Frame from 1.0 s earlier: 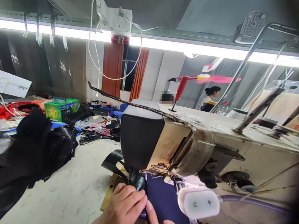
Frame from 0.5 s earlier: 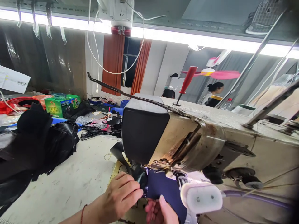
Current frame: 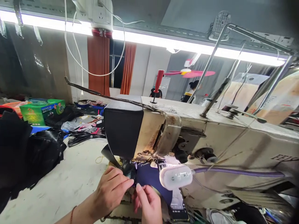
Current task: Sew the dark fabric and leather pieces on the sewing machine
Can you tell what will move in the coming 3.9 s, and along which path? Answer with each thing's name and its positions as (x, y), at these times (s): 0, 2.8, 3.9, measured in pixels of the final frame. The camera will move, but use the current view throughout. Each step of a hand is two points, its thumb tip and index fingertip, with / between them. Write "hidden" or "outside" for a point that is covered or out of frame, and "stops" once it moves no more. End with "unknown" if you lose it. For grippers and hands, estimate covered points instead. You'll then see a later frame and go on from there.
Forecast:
dark fabric and black leather piece: (143, 176) (143, 169) (140, 169)
left hand: (126, 183)/(134, 182) (131, 173)/(136, 174) (130, 167)/(136, 168)

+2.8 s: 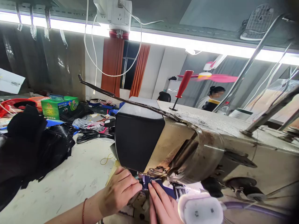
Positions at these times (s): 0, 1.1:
left hand: (137, 187)/(141, 188) (136, 178)/(142, 181)
right hand: (155, 199)/(149, 185) (149, 198)/(148, 181)

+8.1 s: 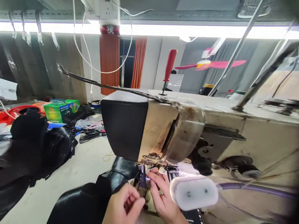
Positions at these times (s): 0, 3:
dark fabric and black leather piece: (110, 187) outside
left hand: (139, 186)/(138, 196) outside

